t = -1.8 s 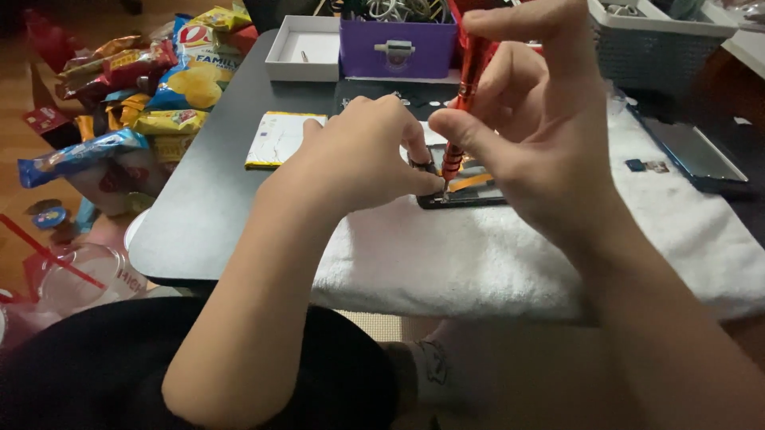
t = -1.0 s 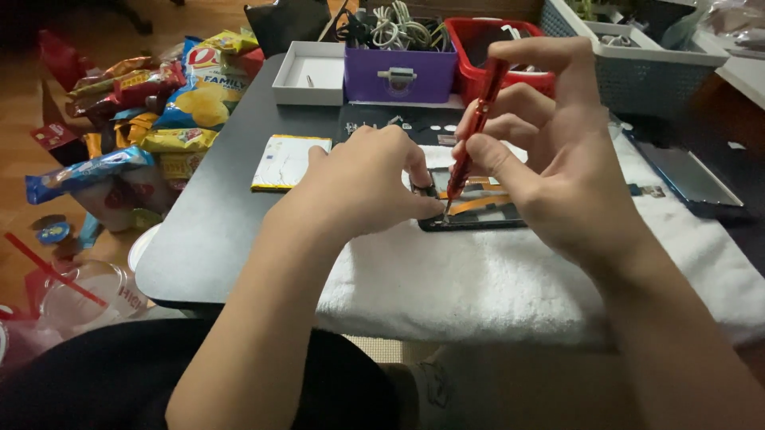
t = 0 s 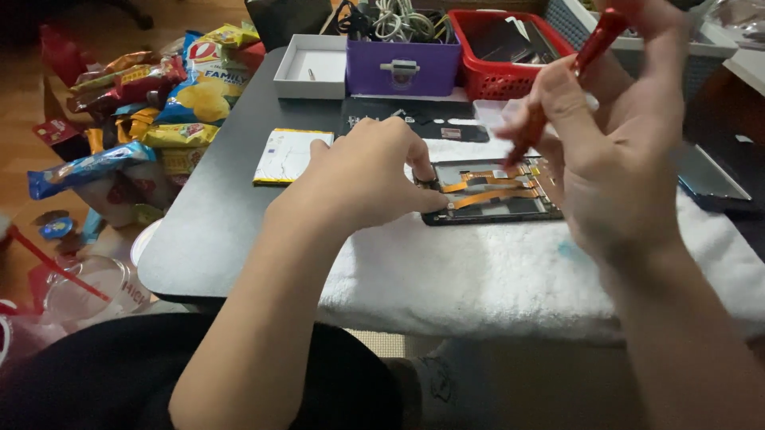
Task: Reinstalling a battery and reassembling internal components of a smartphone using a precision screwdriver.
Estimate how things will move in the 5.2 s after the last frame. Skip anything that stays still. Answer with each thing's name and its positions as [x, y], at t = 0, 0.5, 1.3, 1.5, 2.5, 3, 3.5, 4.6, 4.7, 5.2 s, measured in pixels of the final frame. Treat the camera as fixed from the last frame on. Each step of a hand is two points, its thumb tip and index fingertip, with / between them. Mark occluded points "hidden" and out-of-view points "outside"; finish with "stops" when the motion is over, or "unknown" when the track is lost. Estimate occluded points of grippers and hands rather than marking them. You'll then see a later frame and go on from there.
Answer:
red precision screwdriver: [553, 100] [460, 192] [629, 37] [627, 52] [660, 39] [652, 41] [655, 41] [642, 34] [624, 44] [517, 134]
right hand: [546, 67]/[596, 5] [442, 220]/[459, 230] [582, 74]/[592, 77] [598, 81]/[610, 90] [685, 6]/[670, 17] [663, 4]/[653, 24] [674, 3]/[661, 26] outside outside/[660, 9] [530, 93]/[515, 117]

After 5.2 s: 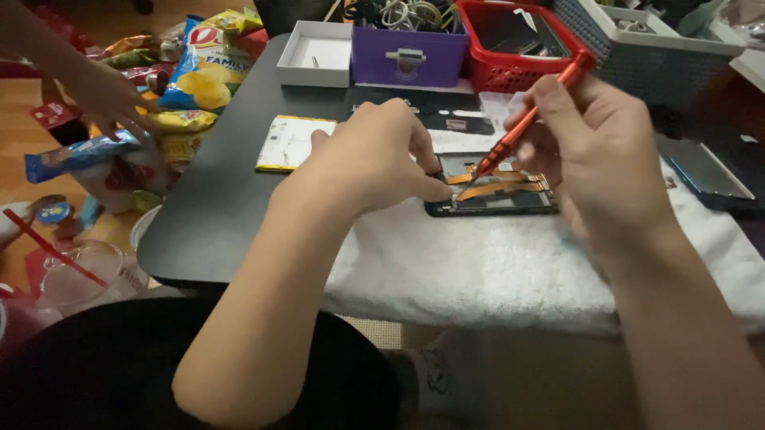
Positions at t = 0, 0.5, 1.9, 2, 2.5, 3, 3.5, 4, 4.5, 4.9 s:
red precision screwdriver: [525, 123] [515, 127] [490, 122] [485, 122] [491, 123] [491, 119] [501, 121] [512, 117] [507, 121] [496, 125]
right hand: [540, 81]/[523, 106] [527, 88]/[508, 111] [452, 128]/[521, 49] [461, 130]/[511, 48] [457, 140]/[526, 46] [479, 116]/[529, 51] [453, 131]/[531, 47] [515, 114]/[550, 52] [505, 115]/[541, 49] [475, 129]/[531, 60]

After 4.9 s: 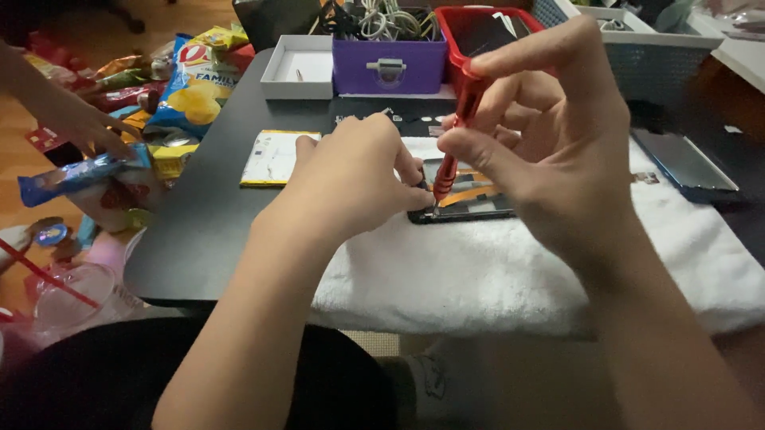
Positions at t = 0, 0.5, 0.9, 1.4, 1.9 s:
red precision screwdriver: [457, 136] [441, 134] [447, 136] [453, 132] [465, 138]
right hand: [438, 141]/[484, 73] [437, 145]/[457, 77] [415, 150]/[470, 74] [458, 124]/[480, 68] [435, 133]/[503, 68]

